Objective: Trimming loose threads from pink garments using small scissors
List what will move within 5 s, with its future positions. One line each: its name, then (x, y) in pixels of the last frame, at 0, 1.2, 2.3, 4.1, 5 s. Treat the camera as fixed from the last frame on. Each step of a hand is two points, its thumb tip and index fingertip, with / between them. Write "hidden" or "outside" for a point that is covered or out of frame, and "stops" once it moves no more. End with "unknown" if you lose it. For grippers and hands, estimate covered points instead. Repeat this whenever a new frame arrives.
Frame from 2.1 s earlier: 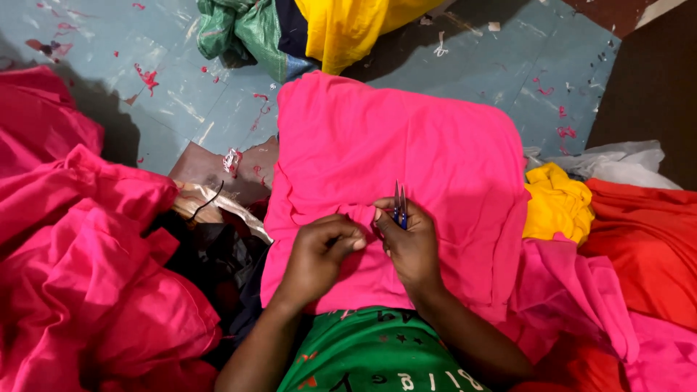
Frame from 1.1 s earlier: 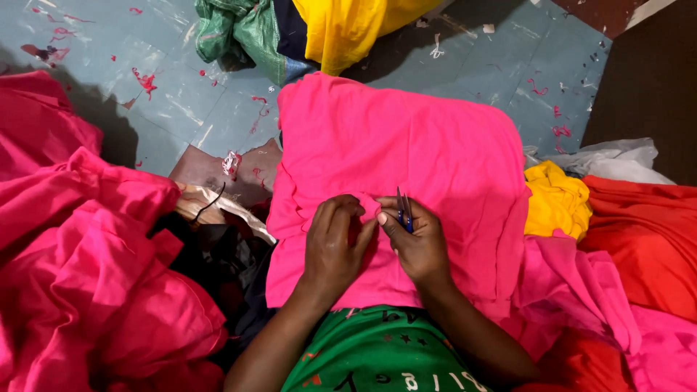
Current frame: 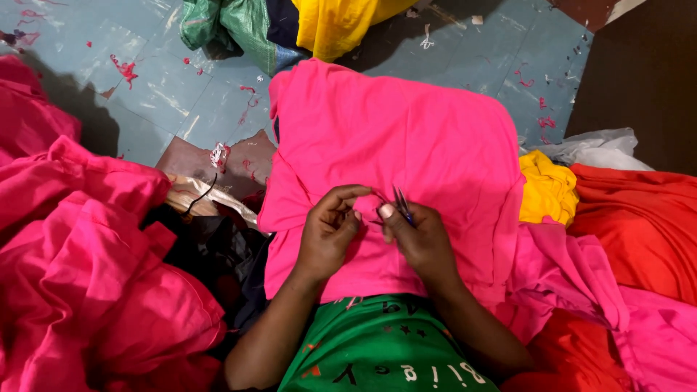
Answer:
small blue thread snips: (404, 209) (383, 241) (452, 221) (501, 258) (499, 265)
left hand: (362, 210)/(368, 185) (359, 214)/(362, 216) (323, 199)/(325, 198) unknown
right hand: (384, 203)/(380, 221) (388, 227)/(370, 254) (477, 206)/(434, 222) (489, 241)/(484, 252) (486, 253)/(478, 249)

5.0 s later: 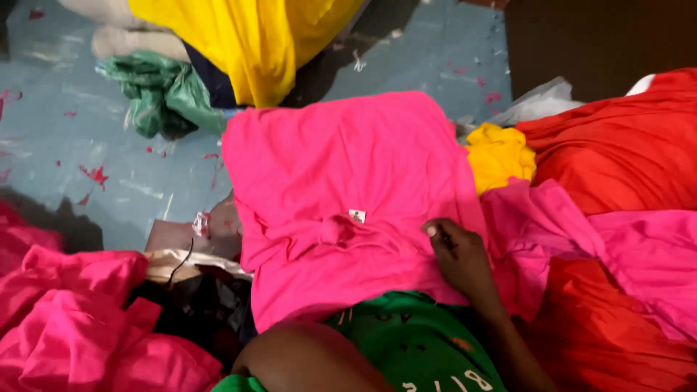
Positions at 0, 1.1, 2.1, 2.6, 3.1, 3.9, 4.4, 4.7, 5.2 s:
small blue thread snips: (446, 238) (437, 257) (439, 268) (426, 275) (431, 264) (430, 267) (438, 260) (447, 259) (448, 233)
pink T-shirt with white neck label: (354, 201) (350, 192) (349, 190) (349, 189) (351, 185) (355, 185) stops
left hand: outside/(383, 368) (400, 246)/(404, 250) (399, 247)/(402, 251) (405, 241)/(406, 243) (409, 241)/(409, 245) (414, 241)/(415, 248) (418, 242)/(419, 251) (410, 235)/(411, 241) (406, 218)/(405, 228)
right hand: (431, 231)/(425, 230) (419, 253)/(417, 246) (427, 258)/(423, 252) (431, 259)/(413, 288) (438, 247)/(421, 277) (432, 251)/(424, 283) (442, 243)/(430, 271) (453, 245)/(432, 272) (430, 225)/(424, 227)

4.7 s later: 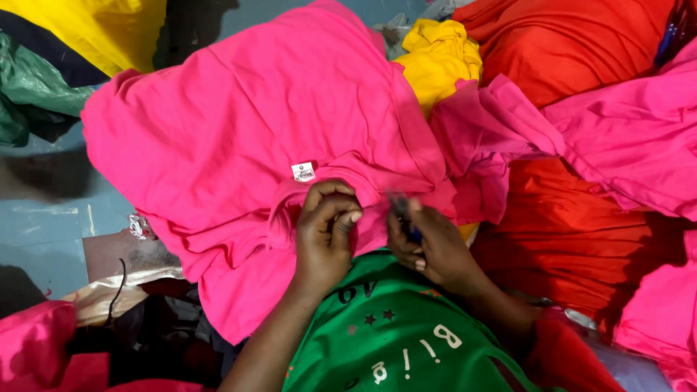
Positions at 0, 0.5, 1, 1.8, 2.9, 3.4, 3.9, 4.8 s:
small blue thread snips: (405, 216) (398, 189) (384, 154) (373, 124) (387, 122) (355, 171) (356, 175) (362, 179)
pink T-shirt with white neck label: (274, 147) (276, 147) (290, 137) (285, 147) (274, 152) (253, 153) (229, 156) (238, 163)
left hand: (355, 206)/(358, 213) (342, 193)/(346, 202) (330, 142)/(335, 159) (321, 136)/(334, 143) (333, 148)/(335, 141) (321, 150)/(323, 158) (329, 159)/(328, 175) (335, 168)/(335, 177)
right hand: (409, 199)/(392, 235) (376, 185)/(370, 190) (342, 166)/(361, 131) (351, 125)/(369, 148) (378, 118)/(361, 128) (365, 159)/(356, 196) (366, 159)/(356, 199) (367, 166)/(365, 202)

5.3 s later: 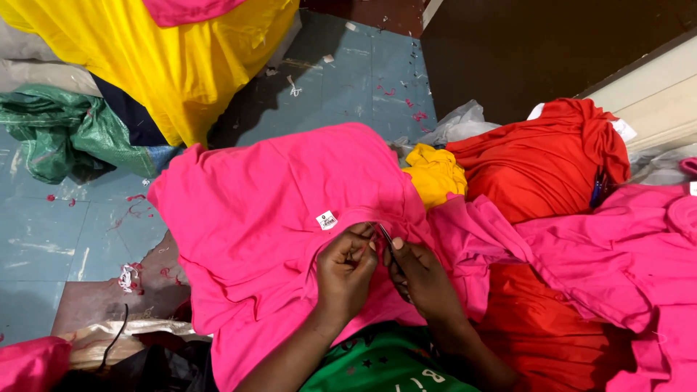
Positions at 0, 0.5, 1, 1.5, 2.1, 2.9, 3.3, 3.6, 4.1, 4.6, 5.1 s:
small blue thread snips: (391, 249) (392, 244) (405, 238) (409, 204) (415, 221) (420, 203) (390, 215) (381, 212) (379, 213) (377, 213) (386, 208)
pink T-shirt with white neck label: (305, 226) (302, 230) (307, 222) (332, 203) (332, 204) (327, 209) (323, 216) stops
left hand: (373, 242)/(367, 260) (372, 251)/(374, 256) (372, 249)/(375, 251) (364, 213)/(368, 219) (380, 201)/(385, 206) (255, 213)/(262, 221) (130, 249)/(88, 224) (339, 234)/(339, 220) (338, 207)/(341, 197) (354, 218)/(354, 223) (343, 210)/(342, 217)
right hand: (395, 241)/(388, 266) (395, 241)/(393, 270) (378, 240)/(385, 225) (394, 214)/(395, 214) (408, 225)/(412, 223) (421, 199)/(401, 209) (374, 220)/(378, 221) (358, 232)/(359, 209) (365, 225)/(360, 222) (364, 223)/(358, 222) (390, 204)/(370, 217)

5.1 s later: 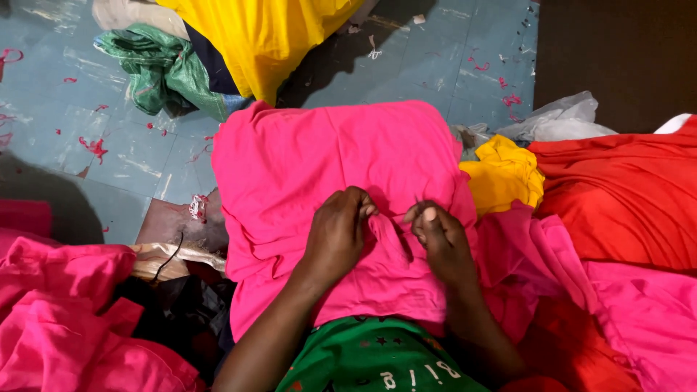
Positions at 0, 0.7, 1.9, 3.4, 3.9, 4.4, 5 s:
small blue thread snips: (423, 211) (398, 238) (380, 227) (554, 265) (453, 286) (454, 280) (398, 235)
pink T-shirt with white neck label: (346, 210) (341, 216) (335, 211) (369, 207) (353, 209) (345, 208) (333, 208)
left hand: (371, 206)/(368, 212) (380, 213)/(376, 217) (368, 214)/(368, 217) (368, 283)/(356, 287) (384, 235)/(398, 194) (376, 211)/(381, 208) (375, 205)/(375, 203)
right hand: (427, 209)/(404, 217) (388, 240)/(395, 244) (365, 236)/(385, 238) (530, 243)/(540, 248) (437, 279)/(424, 264) (437, 276)/(429, 270) (397, 223)/(397, 245)

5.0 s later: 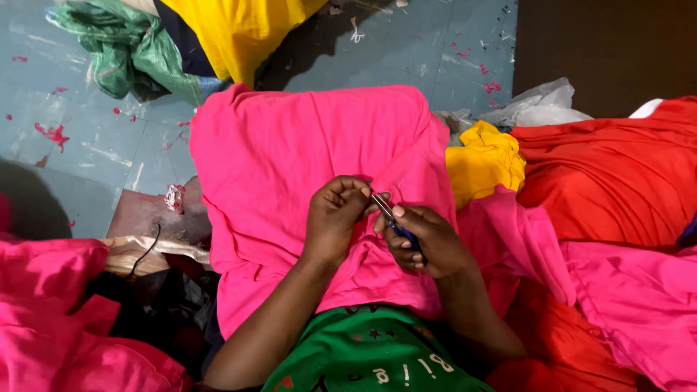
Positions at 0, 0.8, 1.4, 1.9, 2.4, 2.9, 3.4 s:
small blue thread snips: (393, 220) (388, 215) (397, 209) (385, 213) (371, 218) (355, 223) (304, 214)
pink T-shirt with white neck label: (325, 194) (321, 194) (322, 198) (336, 200) (346, 202) (319, 235) (324, 237)
left hand: (368, 190)/(367, 188) (370, 198)/(372, 197) (363, 199)/(364, 194) (136, 179)/(107, 164) (200, 219)/(217, 229) (215, 242)/(176, 216) (276, 240)/(252, 211)
right hand: (392, 208)/(393, 230) (388, 196)/(379, 221) (399, 207)/(391, 199) unknown

